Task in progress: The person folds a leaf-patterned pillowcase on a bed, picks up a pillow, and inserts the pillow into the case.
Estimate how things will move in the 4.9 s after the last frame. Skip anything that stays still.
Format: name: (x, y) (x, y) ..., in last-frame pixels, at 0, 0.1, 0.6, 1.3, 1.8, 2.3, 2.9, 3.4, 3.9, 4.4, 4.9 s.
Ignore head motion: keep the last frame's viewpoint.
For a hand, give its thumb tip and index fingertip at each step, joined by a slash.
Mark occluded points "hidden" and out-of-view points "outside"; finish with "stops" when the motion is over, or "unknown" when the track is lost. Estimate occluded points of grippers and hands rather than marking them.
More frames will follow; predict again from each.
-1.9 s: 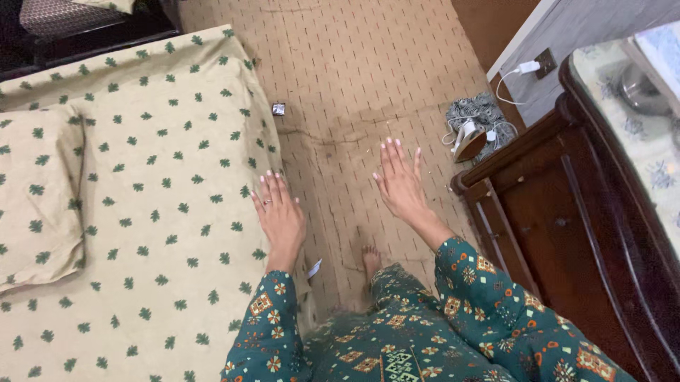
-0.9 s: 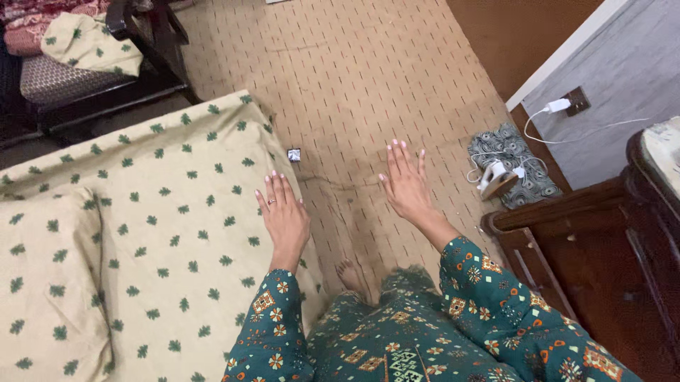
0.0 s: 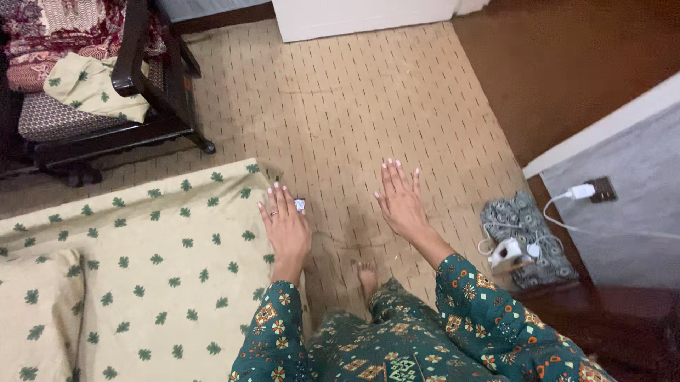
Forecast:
left hand: (301, 212)/(282, 187) (303, 202)/(284, 177) (294, 154)/(277, 129) (290, 88)/(272, 65) (278, 76)/(253, 62) (233, 91)/(204, 85) (176, 99)/(144, 99) (144, 88)/(114, 94) (118, 94)/(87, 104) unknown
right hand: (377, 193)/(386, 165) (377, 182)/(386, 154) (368, 131)/(375, 104) (348, 60)/(353, 35) (319, 35)/(313, 14) (261, 45)/(248, 26) (182, 46)/(162, 31) (135, 38)/(109, 27) (104, 44)/(78, 35) (54, 56)/(28, 47) (5, 64)/outside

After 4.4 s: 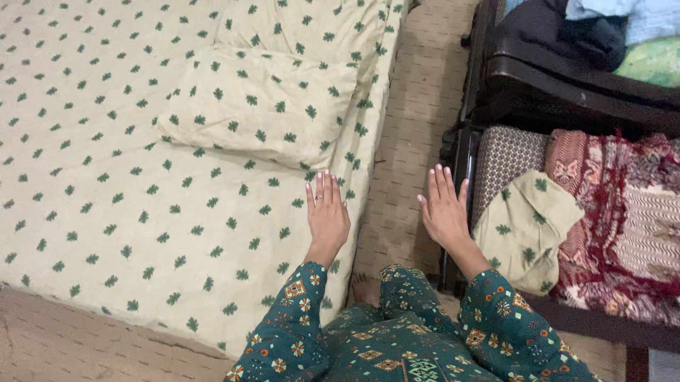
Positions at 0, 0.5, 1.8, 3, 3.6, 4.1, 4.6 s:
beige pillow with green leaf pattern: (260, 104) (260, 104) (260, 104) (266, 128) (270, 129) (269, 124) (279, 119)
right hand: (421, 197)/(434, 171) (422, 137)/(433, 112) (336, 51)/(332, 28) (285, 86)/(281, 68) (275, 88)/(289, 87) (276, 86)/(287, 83) (279, 72)/(291, 77)

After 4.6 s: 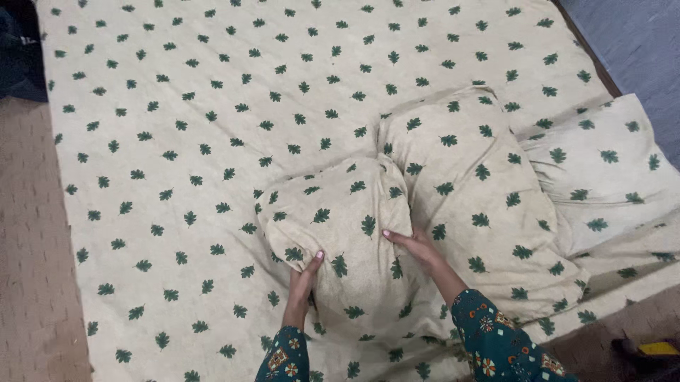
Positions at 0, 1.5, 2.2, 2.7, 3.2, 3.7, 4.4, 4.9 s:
beige pillow with green leaf pattern: (348, 249) (587, 277) outside outside outside outside outside outside
left hand: (322, 254)/(306, 252) (527, 257)/(500, 236) (675, 207)/(630, 193) outside/(672, 147) outside outside outside outside
right hand: (384, 235)/(397, 228) (675, 274)/(667, 249) outside outside outside outside outside outside

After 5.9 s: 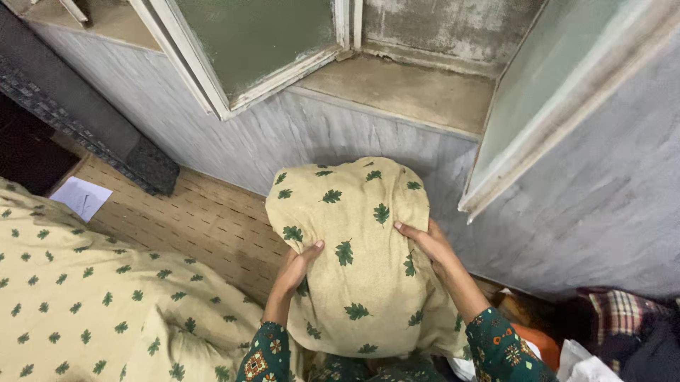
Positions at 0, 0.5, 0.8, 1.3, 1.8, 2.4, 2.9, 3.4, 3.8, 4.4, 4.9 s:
beige pillow with green leaf pattern: (354, 253) (319, 193) (307, 176) (303, 179) (299, 173) (248, 134) (230, 104) (179, 66) (152, 37) (107, 4) (89, 4)
left hand: (323, 242)/(319, 240) (284, 187)/(285, 188) (271, 177)/(271, 182) (270, 188)/(275, 194) (266, 182)/(273, 187) (214, 140)/(223, 147) (200, 111)/(207, 119) (150, 69)/(158, 80) (127, 44)/(136, 55) (84, 8)/(92, 20) (67, 11)/(73, 24)
right hand: (398, 225)/(408, 218) (349, 152)/(359, 147) (327, 132)/(331, 130) (316, 134)/(320, 128) (312, 127)/(314, 120) (259, 89)/(266, 85) (240, 66)/(248, 63) (189, 30)/(198, 29) (155, 3)/(161, 6) outside outside

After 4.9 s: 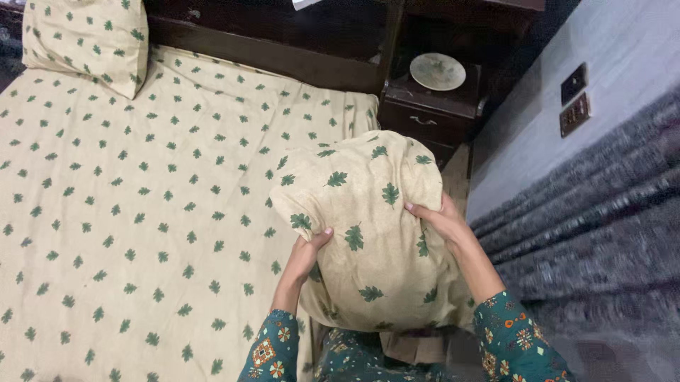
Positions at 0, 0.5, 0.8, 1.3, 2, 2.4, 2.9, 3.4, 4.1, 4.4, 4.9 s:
beige pillow with green leaf pattern: (364, 231) (352, 221) (352, 204) (362, 142) (348, 112) (352, 85) (369, 88) (358, 119) (361, 108) (353, 114) (342, 128)
left hand: (329, 230)/(329, 224) (318, 220)/(318, 217) (320, 202)/(319, 198) (334, 144)/(326, 144) (326, 121)/(318, 124) (339, 107)/(326, 110) (349, 111)/(344, 113) (350, 125)/(350, 137) (365, 131)/(348, 137) (356, 140)/(360, 151) (348, 153)/(356, 163)
right hand: (407, 207)/(417, 190) (392, 197)/(400, 179) (392, 177)/(397, 161) (393, 110)/(394, 97) (372, 80)/(371, 67) (374, 56)/(374, 39) (374, 54)/(372, 25) (381, 89)/(377, 76) (394, 100)/(400, 82) (392, 105)/(402, 104) (395, 134)/(400, 123)

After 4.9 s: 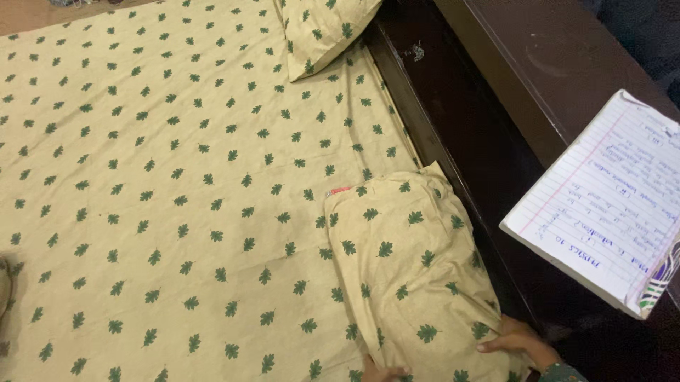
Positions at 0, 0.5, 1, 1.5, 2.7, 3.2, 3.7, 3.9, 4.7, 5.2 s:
beige pillow with green leaf pattern: (412, 284) (397, 301) (393, 303) (388, 300) (380, 294) (382, 278) (369, 289) (364, 286) (366, 277) (364, 293)
left hand: (402, 335)/(406, 340) (347, 314)/(327, 301) (352, 272)/(331, 270) (345, 264)/(320, 273) (338, 259)/(325, 261) (318, 241)/(306, 243) (318, 220)/(315, 218) (308, 215)/(306, 219) (328, 210)/(315, 206) (321, 228)/(310, 239)
right hand: (479, 350)/(494, 320) (433, 271)/(471, 256) (421, 239)/(449, 225) (411, 259)/(442, 258) (405, 254)/(435, 254) (418, 220)/(432, 219) (404, 224)/(407, 207) (408, 207)/(405, 199) (386, 201)/(401, 187) (387, 211)/(403, 226)

